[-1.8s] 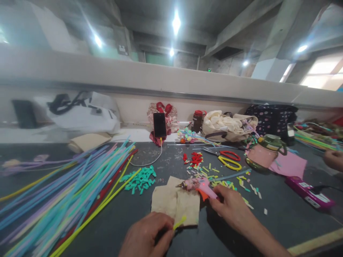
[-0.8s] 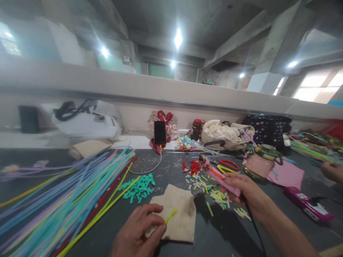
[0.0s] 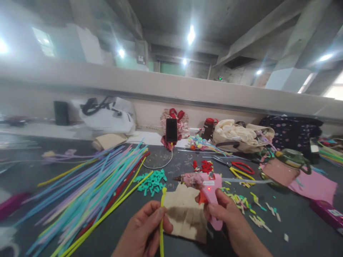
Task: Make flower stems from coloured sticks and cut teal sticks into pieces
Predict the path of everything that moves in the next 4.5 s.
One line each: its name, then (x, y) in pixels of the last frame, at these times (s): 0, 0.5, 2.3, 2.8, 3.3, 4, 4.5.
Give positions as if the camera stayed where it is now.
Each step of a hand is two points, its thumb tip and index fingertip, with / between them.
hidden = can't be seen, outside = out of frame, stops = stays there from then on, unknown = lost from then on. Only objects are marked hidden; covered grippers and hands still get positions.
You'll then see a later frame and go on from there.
pink hot glue gun: (209, 187) (202, 214) hidden hidden (168, 210) (164, 206) (164, 206)
yellow pipe cleaner with a rolled tip: (162, 223) (130, 226) hidden hidden (159, 222) (156, 217) (157, 218)
left hand: (168, 208)/(166, 220) (169, 222)/(164, 232) unknown
right hand: (207, 206)/(203, 199) (208, 226)/(199, 206) (185, 198)/(177, 187) (179, 193)/(176, 194) (185, 185)/(184, 189) (195, 184)/(195, 194) (176, 196)/(173, 192)

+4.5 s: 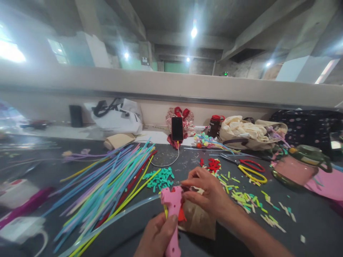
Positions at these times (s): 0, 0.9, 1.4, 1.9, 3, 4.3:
pink hot glue gun: (173, 202) (170, 203) (178, 203) hidden (181, 207) (171, 209)
yellow pipe cleaner with a rolled tip: (166, 213) (162, 211) (172, 214) hidden (173, 215) (164, 220)
beige paper napkin: (198, 218) (198, 218) (198, 211) (209, 214) (208, 214) (200, 216)
right hand: (185, 193)/(181, 189) (205, 177)/(200, 183) (205, 242)/(199, 219) (214, 206)/(214, 217) (216, 206)/(217, 207) (219, 205)/(216, 207)

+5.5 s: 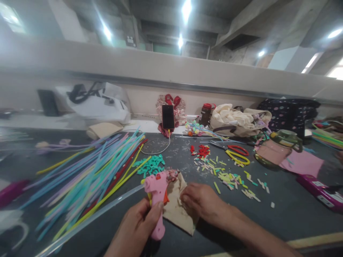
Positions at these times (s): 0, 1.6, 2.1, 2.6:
pink hot glue gun: (158, 192) hidden (155, 194) (144, 193)
yellow pipe cleaner with a rolled tip: (151, 202) hidden (147, 203) (135, 204)
beige paper napkin: (178, 206) (182, 202) (179, 203) (183, 177)
right hand: (186, 199)/(183, 203) (198, 190)/(199, 194) (193, 197)/(193, 195) (200, 176)/(198, 178)

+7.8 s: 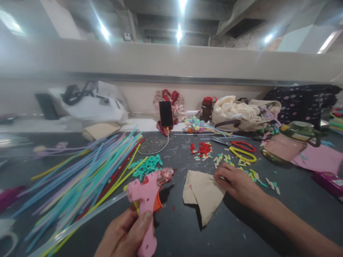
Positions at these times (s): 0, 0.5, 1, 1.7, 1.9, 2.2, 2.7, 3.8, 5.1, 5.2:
pink hot glue gun: hidden hidden hidden (172, 183) (185, 175) (198, 167) (197, 168) (206, 176) stops
yellow pipe cleaner with a rolled tip: hidden hidden hidden (157, 236) (167, 229) (165, 217) (182, 213) (167, 198) stops
beige paper napkin: (204, 194) (200, 194) (201, 187) (186, 191) stops
right hand: (220, 179)/(217, 183) (215, 175)/(209, 172) (175, 203)/(182, 220) (173, 224)/(163, 204) (184, 195)/(175, 179) (192, 181)/(187, 169) (180, 188)/(180, 176) (195, 189)/(191, 186) (195, 191)/(193, 199) (194, 192)/(193, 203)

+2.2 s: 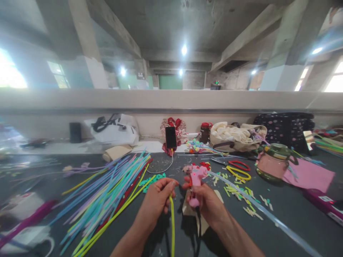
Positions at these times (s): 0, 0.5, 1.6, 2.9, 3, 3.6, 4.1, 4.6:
pink hot glue gun: (197, 179) (196, 180) (202, 186) stops
yellow pipe cleaner with a rolled tip: (173, 218) (185, 214) (173, 205) stops
left hand: (178, 182)/(178, 186) (185, 169)/(183, 172) (176, 178)/(174, 182) (180, 183)/(177, 185) stops
right hand: (192, 190)/(188, 181) (183, 195)/(183, 187) (194, 195)/(192, 196) (194, 198)/(194, 208) (194, 198)/(194, 210) (193, 201)/(190, 205) (193, 200)/(190, 202) (195, 199)/(195, 206)

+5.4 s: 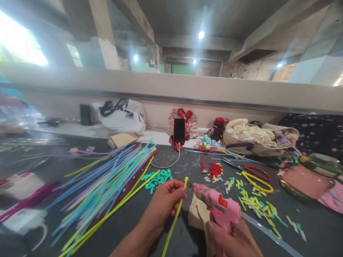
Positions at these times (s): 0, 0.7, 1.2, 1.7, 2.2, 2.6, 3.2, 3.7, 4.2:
pink hot glue gun: (219, 206) (219, 206) (222, 203) (221, 206) (241, 210) (243, 229) (231, 227) stops
yellow pipe cleaner with a rolled tip: (176, 216) (177, 216) (177, 217) (178, 217) (172, 222) (168, 234) (168, 233) (176, 226) (182, 211)
right hand: (207, 218)/(201, 193) (207, 216)/(202, 189) (208, 215)/(203, 192) (210, 218)/(205, 195) (232, 226)/(228, 238) (234, 238)/(230, 256) (231, 245)/(232, 256) (245, 213)/(240, 220) (214, 164)/(215, 168)

